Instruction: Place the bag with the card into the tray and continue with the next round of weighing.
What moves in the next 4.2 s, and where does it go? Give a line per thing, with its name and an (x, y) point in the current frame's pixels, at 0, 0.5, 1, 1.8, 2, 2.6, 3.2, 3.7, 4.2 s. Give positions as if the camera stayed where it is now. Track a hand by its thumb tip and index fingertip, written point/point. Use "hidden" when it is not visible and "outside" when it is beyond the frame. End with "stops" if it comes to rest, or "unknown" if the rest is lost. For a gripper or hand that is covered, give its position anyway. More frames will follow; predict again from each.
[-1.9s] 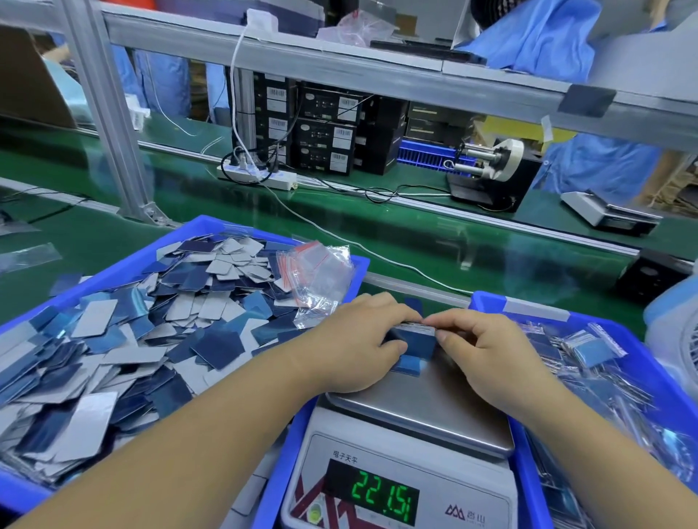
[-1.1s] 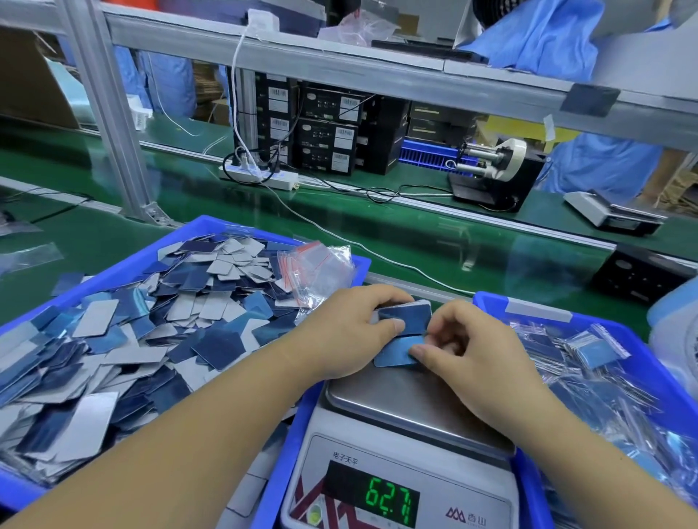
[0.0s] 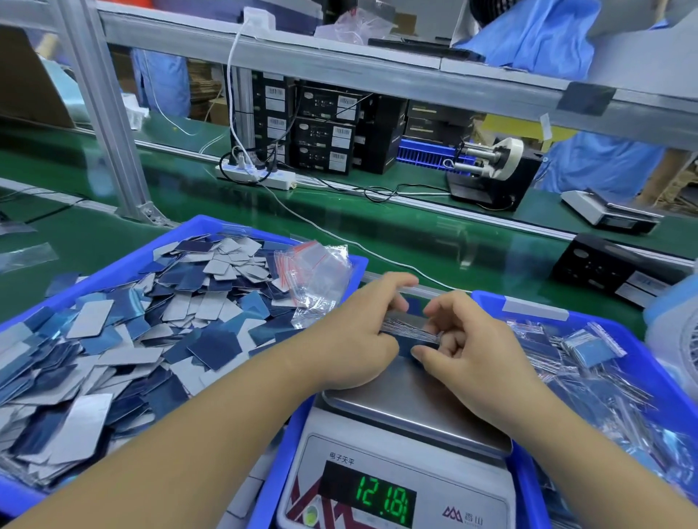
stack of blue and white cards: (409, 332) (420, 337) (426, 339) (407, 322) (402, 329) (406, 317) (423, 299) (410, 329) (404, 341)
clear zip bag: hidden hidden hidden (321, 270) (321, 273) (363, 298) (377, 267) (334, 242) (346, 264)
left hand: (386, 343)/(423, 288) (401, 351)/(444, 287) (394, 329)/(433, 282) (315, 278)/(305, 279) (317, 273)/(293, 274) (382, 268)/(367, 282) (399, 317)/(401, 311) (367, 252)/(349, 288) (382, 281)/(361, 306)
right hand: (415, 350)/(423, 321) (411, 351)/(404, 330) (414, 353)/(400, 331) (404, 330)/(400, 310) (398, 337)/(395, 316) (409, 335)/(396, 308) (426, 314)/(415, 290) (409, 338)/(402, 325) (405, 348)/(391, 326)

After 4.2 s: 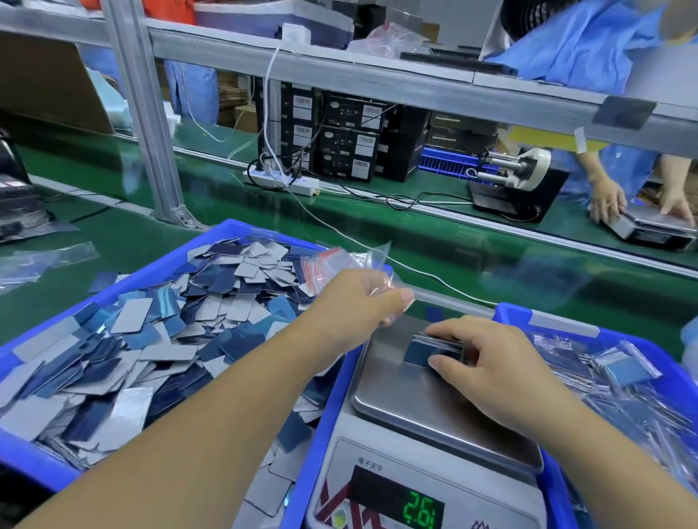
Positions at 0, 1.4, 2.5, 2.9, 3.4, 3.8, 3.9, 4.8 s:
stack of blue and white cards: (432, 351) (453, 311) (422, 300) (408, 304) (418, 324) (428, 343) (431, 343) (423, 350)
clear zip bag: (376, 273) (401, 291) (409, 277) (410, 295) (422, 315) (426, 333) (427, 333) (422, 341)
left hand: (411, 291)/(391, 314) (428, 299)/(423, 321) (436, 312)/(445, 308) (442, 328)/(446, 317) (438, 332)/(436, 310) (424, 319)/(428, 315) (424, 317)/(428, 314) (428, 316)/(420, 312)
right hand: (432, 358)/(419, 336) (448, 321)/(442, 299) (439, 325)/(445, 325) (446, 326)/(438, 323) (440, 322)/(446, 324) (445, 322)/(451, 328) (447, 320)/(451, 326) (450, 324)/(462, 313)

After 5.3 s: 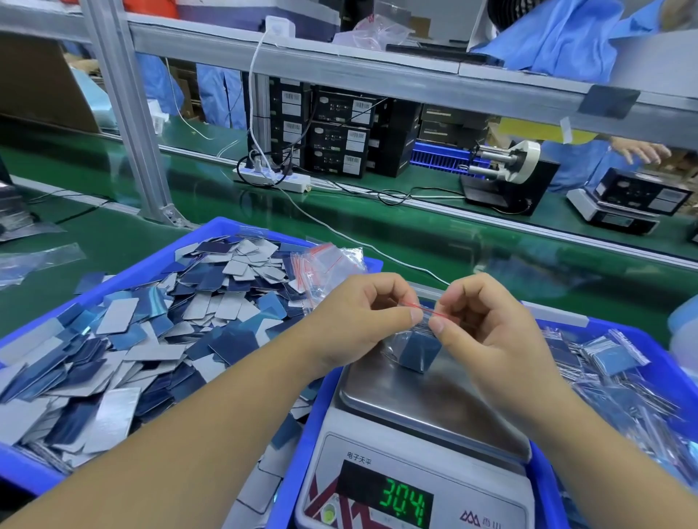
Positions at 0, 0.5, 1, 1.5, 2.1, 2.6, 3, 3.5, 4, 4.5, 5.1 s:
stack of blue and white cards: (418, 350) (421, 351) (421, 354) (419, 353) (416, 351) (415, 349) (415, 350) (417, 349) (440, 364) (441, 371) (440, 375)
clear zip bag: (416, 341) (418, 343) (419, 346) (417, 345) (415, 342) (414, 339) (413, 342) (416, 338) (438, 353) (439, 367) (438, 369)
left hand: (421, 316)/(421, 316) (427, 316)/(428, 315) (427, 323)/(427, 322) (433, 319)/(433, 321) (423, 319)/(422, 318) (412, 309)/(413, 307) (424, 314)/(426, 315) (411, 306)/(408, 308) (418, 306)/(412, 312) (405, 310)/(403, 321) (398, 301)/(397, 315)
right hand: (429, 322)/(440, 309) (434, 323)/(441, 313) (431, 325)/(445, 321) (433, 328)/(442, 319) (430, 327)/(456, 320) (428, 325)/(436, 328) (430, 325)/(433, 331) (440, 324)/(447, 331) (453, 314)/(458, 323) (440, 331)/(439, 333) (434, 333)/(436, 339)

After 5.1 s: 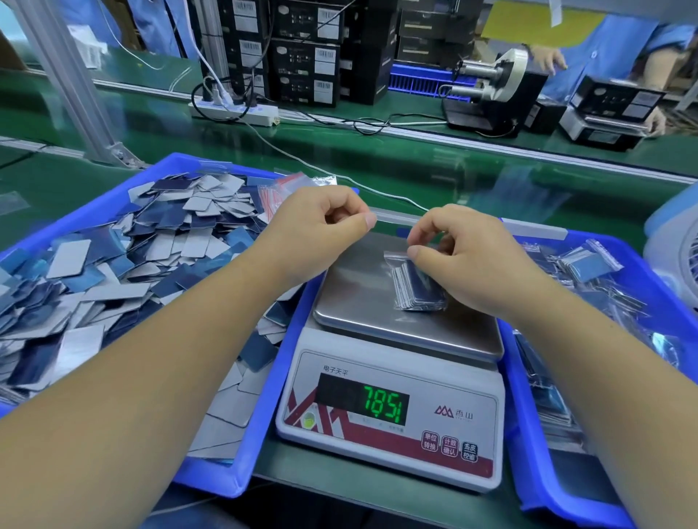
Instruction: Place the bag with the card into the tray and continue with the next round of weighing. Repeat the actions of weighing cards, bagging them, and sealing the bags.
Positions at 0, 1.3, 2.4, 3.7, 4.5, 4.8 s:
stack of blue and white cards: (416, 288) (635, 451) hidden hidden hidden hidden
clear zip bag: (413, 282) (636, 447) hidden hidden hidden hidden
handful of blue and white cards: hidden hidden hidden (186, 292) (194, 202) (214, 179)
left hand: (370, 217)/(368, 230) (464, 274)/(455, 285) (183, 165)/(200, 219) (177, 148)/(202, 209) (139, 134)/(177, 172) (230, 213)/(227, 182)
right hand: (409, 247)/(410, 251) (602, 400)/(616, 396) (248, 286)/(252, 277) (168, 323)/(218, 290) (204, 225)/(214, 206) (234, 192)/(235, 180)

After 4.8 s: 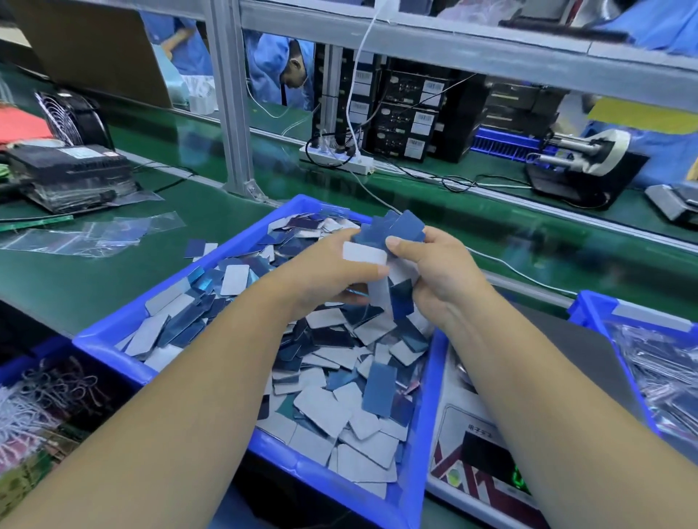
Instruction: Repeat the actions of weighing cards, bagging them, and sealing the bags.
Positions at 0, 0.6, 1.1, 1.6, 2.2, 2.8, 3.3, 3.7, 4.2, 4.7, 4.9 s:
handful of blue and white cards: (395, 240) (463, 236) (544, 346) (544, 360) (556, 361) (556, 361) (556, 361) (556, 361) (556, 361) (552, 356) (552, 354)
few white-backed cards: (364, 256) (368, 290) (405, 278) (417, 279) (407, 270) (550, 319) (527, 316) (515, 330) (515, 330) (523, 323) (530, 316)
left hand: (392, 267)/(398, 243) (364, 280)/(384, 275) (421, 290)/(432, 283) (437, 284)/(449, 284) (412, 275)/(437, 280) (586, 338)/(566, 317) (533, 327)/(579, 312) (467, 273)/(483, 277) (519, 306)/(497, 312) (529, 331)/(514, 315) (527, 320)/(531, 305)
right hand: (384, 246)/(385, 236) (455, 237)/(455, 225) (526, 342)/(537, 329) (523, 342)/(535, 330) (553, 308)/(549, 306) (571, 300)/(568, 305) (576, 300)/(570, 307) (559, 318)/(564, 323) (556, 335)/(564, 322) (544, 362)/(552, 337) (542, 364)/(549, 336)

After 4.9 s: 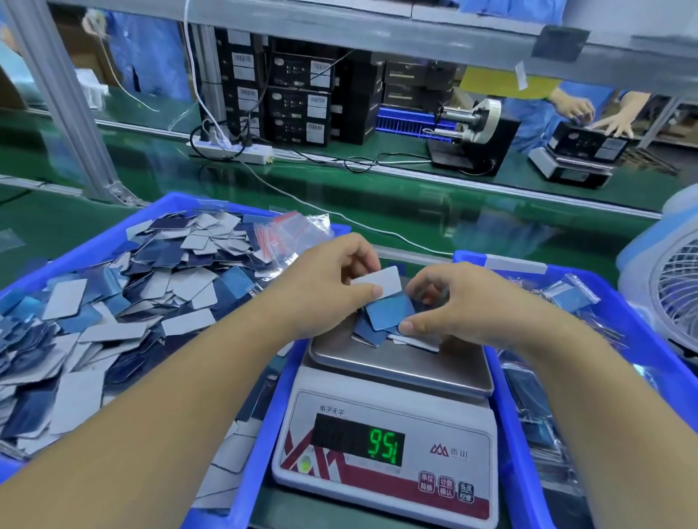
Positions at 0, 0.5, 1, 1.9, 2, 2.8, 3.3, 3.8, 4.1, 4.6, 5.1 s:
handful of blue and white cards: (392, 317) (397, 321) (396, 316) (404, 312) (403, 305) (405, 284) (400, 298) (404, 281) (397, 293) (394, 286) (393, 273)
left hand: (380, 288)/(378, 272) (400, 319)/(403, 315) (397, 338)/(370, 312) (403, 333)/(381, 300) (403, 328)/(383, 302) (403, 308)/(415, 257) (398, 324)/(411, 267) (374, 288)/(405, 255) (366, 301)/(412, 261) (375, 301)/(423, 252) (355, 255)/(361, 250)
right hand: (395, 328)/(405, 300) (411, 331)/(403, 296) (390, 333)/(411, 305) (394, 329)/(410, 309) (394, 325)/(408, 304) (405, 303)/(411, 293) (400, 326)/(414, 310) (400, 308)/(419, 288) (386, 314)/(386, 272) (378, 309)/(383, 287) (392, 293)/(387, 280)

